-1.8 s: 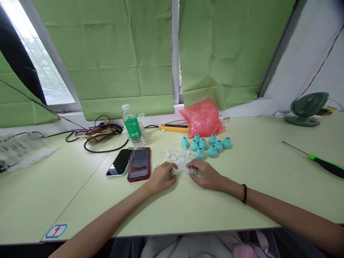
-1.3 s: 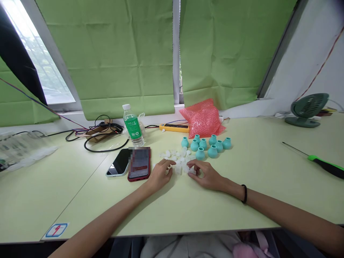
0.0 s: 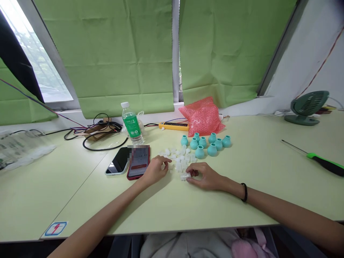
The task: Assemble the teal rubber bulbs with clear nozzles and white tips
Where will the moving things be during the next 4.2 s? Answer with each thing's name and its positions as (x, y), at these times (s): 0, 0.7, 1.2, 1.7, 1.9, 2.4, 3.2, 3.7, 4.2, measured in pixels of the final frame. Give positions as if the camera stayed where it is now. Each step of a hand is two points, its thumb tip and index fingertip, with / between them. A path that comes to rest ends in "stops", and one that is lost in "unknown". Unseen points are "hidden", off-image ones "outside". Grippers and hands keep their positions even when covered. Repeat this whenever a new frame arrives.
left hand: (168, 167)/(173, 164) (183, 177)/(187, 174) (182, 175)/(186, 171) (180, 176)/(186, 171) (179, 177)/(186, 172) (179, 176)/(185, 172) (178, 174)/(185, 171) stops
right hand: (189, 180)/(187, 175) (187, 181)/(184, 175) (187, 179)/(185, 174) (187, 179)/(186, 175) (187, 179)/(186, 175) (187, 179)/(186, 176) (188, 177)/(186, 175) (188, 175)/(185, 173) (188, 173)/(185, 173)

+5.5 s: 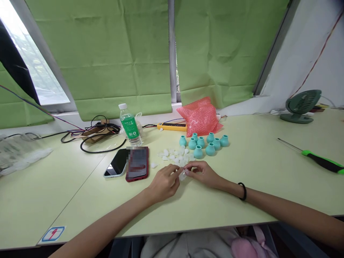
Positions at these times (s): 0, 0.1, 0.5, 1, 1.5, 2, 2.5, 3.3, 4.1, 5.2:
teal rubber bulb: (210, 150) (210, 150) (210, 150) (210, 150) (210, 150) (210, 150) (210, 150) (216, 141) (195, 174) (195, 177)
clear plastic nozzle: (183, 175) (182, 171) (181, 174) (180, 176) (181, 175) (180, 177) (180, 172) (178, 169) (179, 169) (181, 174)
left hand: (179, 177)/(184, 171) (179, 175)/(183, 166) (186, 179)/(185, 172) (185, 180)/(185, 177) (185, 181)/(185, 171) (185, 180)/(183, 177) (183, 178)/(182, 168) (180, 172)/(176, 169) (183, 173)/(183, 168) (184, 179)/(184, 171)
right hand: (187, 173)/(183, 170) (187, 174)/(183, 169) (188, 177)/(182, 173) (188, 180)/(182, 175) (188, 178)/(183, 172) (187, 181)/(183, 174) (208, 143)/(213, 135) (209, 144)/(217, 141) (191, 177)/(189, 174) (194, 179)/(189, 175)

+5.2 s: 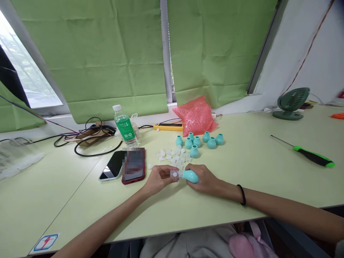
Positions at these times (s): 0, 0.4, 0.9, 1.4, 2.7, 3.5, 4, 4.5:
teal rubber bulb: (191, 176) (191, 179) (192, 178) (193, 182) (195, 165) (195, 168) (194, 169) (195, 171)
clear plastic nozzle: (177, 174) (178, 178) (182, 182) (185, 185) (183, 165) (182, 167) (181, 168) (181, 171)
left hand: (180, 179)/(180, 172) (178, 181)/(182, 175) (177, 184)/(184, 178) (179, 192)/(188, 184) (162, 165)/(163, 166) (172, 168)/(172, 165) (170, 167)/(169, 167) (175, 173)/(177, 168)
right hand: (190, 179)/(186, 174) (191, 180)/(186, 177) (193, 189)/(189, 184) (195, 193)/(193, 188) (193, 174)/(191, 170) stops

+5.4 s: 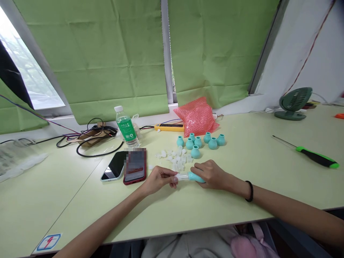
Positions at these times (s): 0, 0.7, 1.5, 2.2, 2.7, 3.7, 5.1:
teal rubber bulb: (196, 177) (196, 176) (197, 170) (231, 139) stops
clear plastic nozzle: (183, 177) (184, 177) (185, 168) (233, 132) (234, 131) stops
white cone tip: (177, 177) (177, 178) (178, 165) (233, 127) (236, 127) stops
left hand: (178, 179)/(182, 177) (180, 180)/(183, 177) (178, 173)/(178, 162) (173, 168)/(176, 164) (171, 170)/(176, 162) (174, 175)/(181, 163) (172, 168)/(175, 166)
right hand: (199, 174)/(195, 175) (196, 181)/(194, 180) (192, 173)/(188, 166) (231, 133)/(233, 134) (231, 134)/(236, 128) (186, 172)/(178, 163) (191, 171)/(182, 174)

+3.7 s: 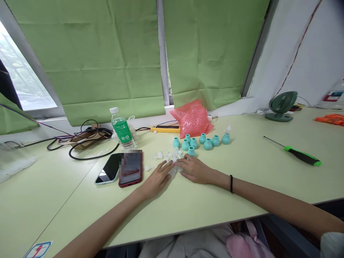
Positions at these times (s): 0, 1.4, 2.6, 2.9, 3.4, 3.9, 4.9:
clear plastic nozzle: hidden (181, 173) (179, 175) (179, 175) (179, 177) (177, 178) (174, 180)
left hand: (170, 176)/(176, 165) (168, 170)/(171, 168) (176, 177)/(178, 173) (174, 178)/(178, 173) (173, 183)/(179, 175) (175, 180)/(178, 171) (177, 186)/(178, 177)
right hand: (182, 173)/(174, 165) (187, 172)/(178, 175) (181, 185)/(180, 184) stops

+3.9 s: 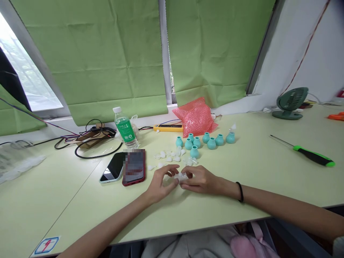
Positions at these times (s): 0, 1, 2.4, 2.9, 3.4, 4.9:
teal rubber bulb: (194, 153) (194, 153) (194, 152) (193, 163) (189, 175) (192, 178)
clear plastic nozzle: (181, 177) (178, 179) (172, 168) (169, 167) (169, 169) (183, 181)
left hand: (179, 179)/(182, 171) (181, 185)/(181, 176) (177, 172)/(176, 165) (174, 171)/(172, 161) (176, 172)/(172, 169) (179, 186)/(186, 179)
right hand: (184, 187)/(185, 186) (185, 186)/(185, 185) (194, 153)/(198, 151) (192, 167)/(189, 159) (185, 180)/(183, 174) (189, 190)/(185, 183)

